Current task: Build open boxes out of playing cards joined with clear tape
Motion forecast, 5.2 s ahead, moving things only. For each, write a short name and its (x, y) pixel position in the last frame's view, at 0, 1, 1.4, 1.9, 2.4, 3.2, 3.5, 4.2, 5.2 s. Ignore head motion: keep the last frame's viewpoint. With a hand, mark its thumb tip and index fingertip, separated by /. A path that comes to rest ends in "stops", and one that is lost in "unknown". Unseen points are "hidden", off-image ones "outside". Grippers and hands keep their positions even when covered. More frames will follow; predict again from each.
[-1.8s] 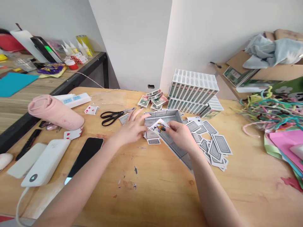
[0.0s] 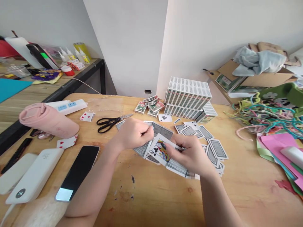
open box made of playing cards: (149, 140) (150, 138) (150, 138) (149, 138) (149, 138) (147, 138) (147, 139) (147, 140) (159, 141)
long strip of joined playing cards: (173, 161) (175, 164) (175, 163) (175, 164) (177, 159) (171, 160) (175, 161) (171, 162) (159, 135)
left hand: (152, 128)/(138, 138) (157, 131)/(145, 144) (157, 130)/(147, 143) (157, 129)/(146, 141) (157, 129)/(148, 141) (158, 130)/(148, 142) (157, 130)/(146, 143) (159, 131)/(148, 145) (133, 127)/(122, 137)
right hand: (165, 145)/(177, 155) (163, 146)/(173, 156) (163, 146)/(167, 155) (161, 155)/(164, 153) (169, 147)/(167, 152) (160, 146)/(161, 153) (164, 150)/(167, 156) (161, 149)/(162, 154) (185, 128)/(189, 113)

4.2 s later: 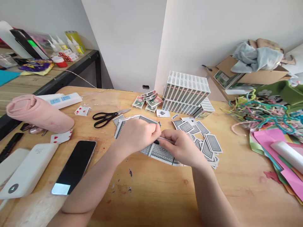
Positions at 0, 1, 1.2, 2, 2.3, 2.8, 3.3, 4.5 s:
open box made of playing cards: (144, 134) (157, 135) (166, 124) (157, 133) (161, 148) (161, 144) (164, 145) (164, 145)
long strip of joined playing cards: (168, 156) (157, 129) (157, 114) (158, 137) (156, 144) (156, 145) (159, 145) (159, 146)
left hand: (157, 125)/(146, 139) (130, 120)/(118, 130) (124, 114)/(116, 127) (166, 144)/(158, 131) (162, 144)/(147, 144) (155, 132)/(136, 141) (154, 132)/(138, 140) (154, 133)/(139, 140)
right hand: (159, 143)/(160, 147) (183, 122)/(187, 108) unknown

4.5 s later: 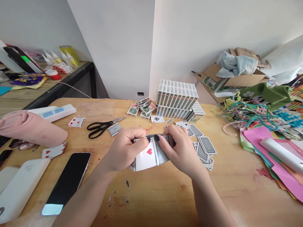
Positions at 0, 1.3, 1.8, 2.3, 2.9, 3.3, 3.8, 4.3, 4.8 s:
open box made of playing cards: (156, 151) (158, 147) (161, 145) (157, 140) (166, 133) (169, 135) (167, 139) (165, 137) (150, 144)
long strip of joined playing cards: (151, 153) (154, 149) (157, 145) (154, 139) (161, 133) (163, 134) (162, 138) (160, 135) (150, 132)
left hand: (146, 141)/(132, 149) (144, 121)/(150, 132) (146, 125)/(142, 140) unknown
right hand: (159, 136)/(167, 142) (147, 165)/(150, 138) (149, 161)/(153, 136) (167, 152)/(170, 130) (163, 149)/(170, 127) (164, 148)/(170, 129) (163, 150)/(168, 132) (168, 148)/(172, 128) (160, 140)/(159, 120)

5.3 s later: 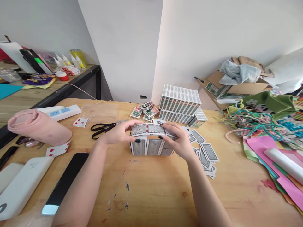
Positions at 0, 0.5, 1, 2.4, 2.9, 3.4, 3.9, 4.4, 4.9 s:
open box made of playing cards: (151, 146) (151, 149) (151, 146) (153, 140) stops
left hand: (140, 141)/(146, 123) (152, 141)/(152, 127) (154, 135)/(153, 128) (150, 127)/(149, 130) (149, 125)/(147, 130) (149, 126)/(147, 130) (150, 127)/(149, 130) stops
right hand: (162, 136)/(161, 127) (154, 138)/(153, 141) (151, 137)/(155, 142) (151, 140)/(157, 149) (151, 137)/(149, 147) (152, 143)/(147, 150) (151, 136)/(149, 145) (152, 141)/(148, 150) (151, 141)/(151, 148)

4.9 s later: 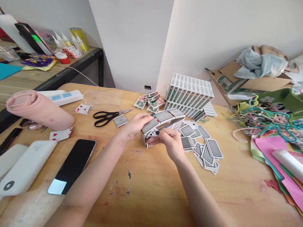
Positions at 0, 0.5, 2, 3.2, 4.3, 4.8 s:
right hand: (156, 133)/(156, 141) (158, 130)/(154, 133) (156, 131)/(161, 141) (158, 131)/(160, 139) (160, 131)/(166, 143) (160, 126)/(162, 140)

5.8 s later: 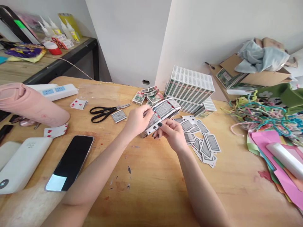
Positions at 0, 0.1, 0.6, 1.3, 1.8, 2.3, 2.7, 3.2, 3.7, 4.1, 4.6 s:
open box made of playing cards: (160, 121) (159, 122) (159, 122) (160, 122) (153, 127) (154, 125) (155, 125) (154, 125) (155, 125) (151, 125) (153, 124)
long strip of joined playing cards: (161, 110) (160, 110) (161, 113) (160, 112) (154, 115) (155, 115) (156, 115) (155, 114) (157, 117) (153, 127) (153, 135)
left hand: (153, 111)/(152, 117) (151, 110)/(151, 116) (153, 112)/(151, 119) (151, 112)/(149, 119) (154, 123)/(153, 124) (152, 124)/(148, 126) (152, 126)/(148, 126) (151, 125)/(149, 125) (143, 119)/(146, 116) (119, 107)/(132, 115) (124, 110)/(135, 121)
right hand: (160, 124)/(161, 129) (159, 125)/(159, 126) (157, 125)/(160, 128) (151, 131)/(162, 130) (155, 131)/(155, 134) (155, 129)/(156, 136) (156, 131)/(156, 134) (148, 134)/(150, 139) (173, 114)/(174, 115) (165, 117)/(166, 112) (166, 127)/(169, 128)

